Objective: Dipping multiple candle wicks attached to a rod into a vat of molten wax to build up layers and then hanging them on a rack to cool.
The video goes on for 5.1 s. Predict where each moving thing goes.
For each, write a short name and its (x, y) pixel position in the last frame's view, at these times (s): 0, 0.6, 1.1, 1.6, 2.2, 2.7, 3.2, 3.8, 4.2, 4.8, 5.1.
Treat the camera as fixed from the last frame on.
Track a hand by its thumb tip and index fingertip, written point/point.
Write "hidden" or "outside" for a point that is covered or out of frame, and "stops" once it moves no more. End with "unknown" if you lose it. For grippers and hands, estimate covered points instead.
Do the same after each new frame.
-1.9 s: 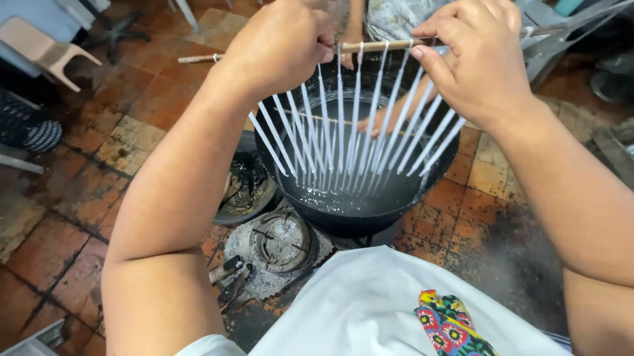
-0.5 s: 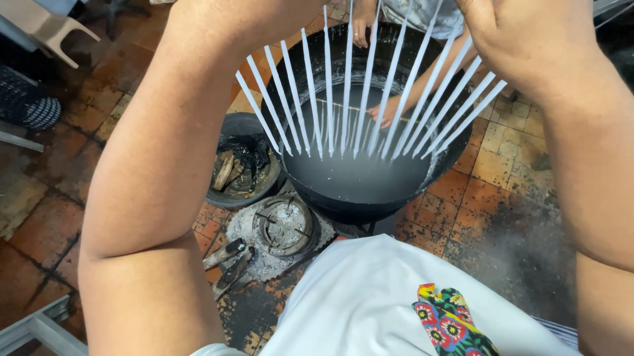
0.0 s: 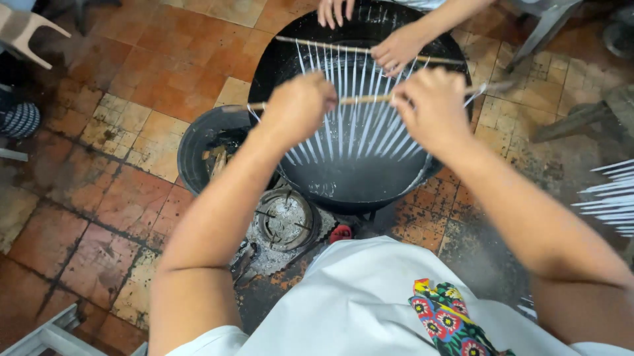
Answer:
wooden rod with hanging white candles: (367, 99) (354, 122) (350, 129) (361, 103) (369, 52) (366, 71) (352, 77) (345, 55) (470, 89) outside outside
left hand: (331, 100)/(329, 104) (343, 125)/(341, 124) (343, 127)/(342, 128) (338, 107)/(334, 106) (333, 53)/(331, 54) (270, 49)/(267, 34) (282, 89)/(281, 71) (269, 58)/(269, 51) unknown
right hand: (392, 104)/(391, 99) (391, 137)/(389, 118) (401, 142)/(399, 133) (421, 102)/(418, 96) (398, 50)/(400, 41) (399, 68)/(400, 64) (396, 71)/(397, 66) (397, 52)/(398, 24) (445, 255)/(457, 240) outside outside

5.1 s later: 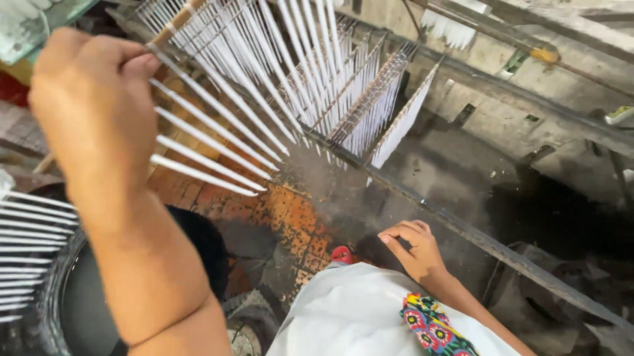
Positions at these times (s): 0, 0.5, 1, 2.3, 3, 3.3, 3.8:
wooden rod with hanging white candles: (168, 32) outside outside (384, 108) (386, 108) (387, 103) (383, 105)
left hand: (148, 58)/(140, 52) outside outside (379, 117)/(376, 118) (377, 117)/(375, 119) (386, 113)/(383, 120) (385, 133)/(386, 133)
right hand: (384, 238)/(382, 241) (446, 212)/(437, 216) (517, 188)/(508, 193) (506, 184)/(496, 190) (503, 180)/(495, 184) (504, 180)/(496, 184) (516, 180)/(509, 186)

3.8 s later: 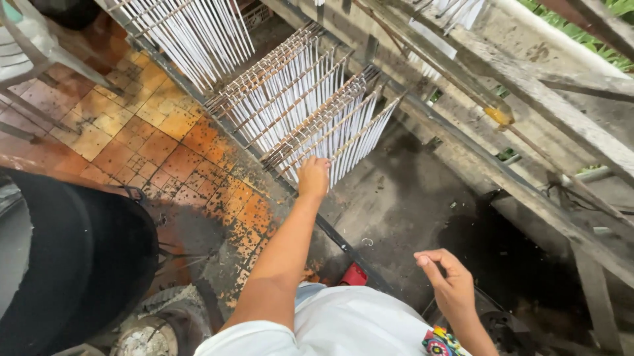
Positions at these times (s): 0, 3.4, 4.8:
wooden rod with hanging white candles: (349, 143) outside (30, 267)
left hand: (326, 164)/(329, 163) outside (18, 278)/(24, 278)
right hand: (422, 258)/(416, 261) outside (16, 232)/(4, 240)

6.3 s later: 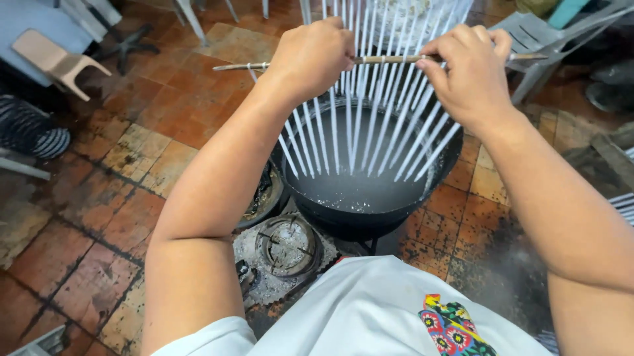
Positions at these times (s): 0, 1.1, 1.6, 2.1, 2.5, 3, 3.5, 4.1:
wooden rod with hanging white candles: (378, 59) (388, 53) (385, 58) (384, 62) (367, 121) (355, 163) (353, 157) (354, 163)
left hand: (349, 56)/(348, 57) (296, 54)/(290, 50) unknown
right hand: (417, 59)/(425, 57) (442, 46)/(450, 45) unknown

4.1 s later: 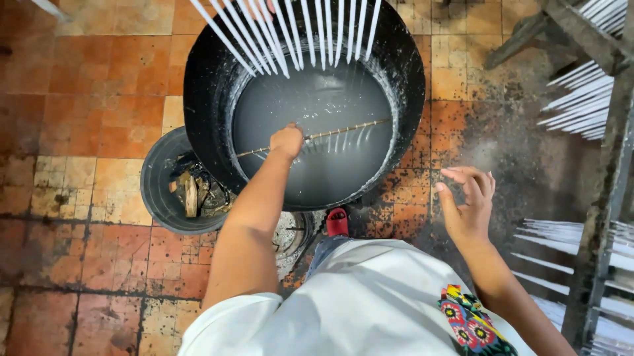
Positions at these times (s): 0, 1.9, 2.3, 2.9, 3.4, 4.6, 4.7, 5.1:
wooden rod with hanging white candles: (315, 136) (318, 45) (336, 20) (333, 101) (333, 147) (310, 110) stops
right hand: (439, 182)/(444, 175) (389, 24)/(395, 23) outside (367, 95)/(374, 95) (359, 143)/(358, 138) (374, 121)/(368, 110) (378, 124)/(373, 113) (384, 116)/(377, 105)

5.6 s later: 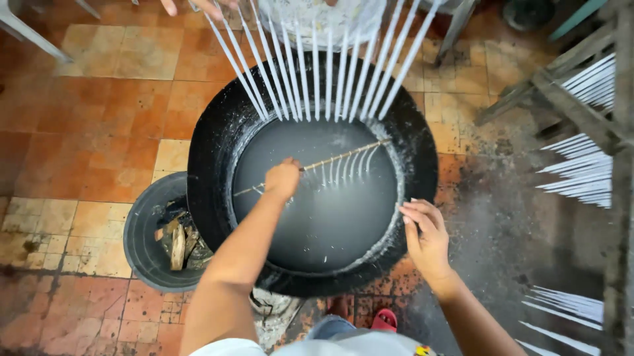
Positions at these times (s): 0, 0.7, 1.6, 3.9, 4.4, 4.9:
wooden rod with hanging white candles: (313, 166) (311, 159) (316, 201) outside outside outside
left hand: (296, 172)/(296, 172) (292, 172)/(288, 170) (279, 216)/(280, 212) outside outside outside
right hand: (407, 216)/(401, 208) outside outside outside outside outside

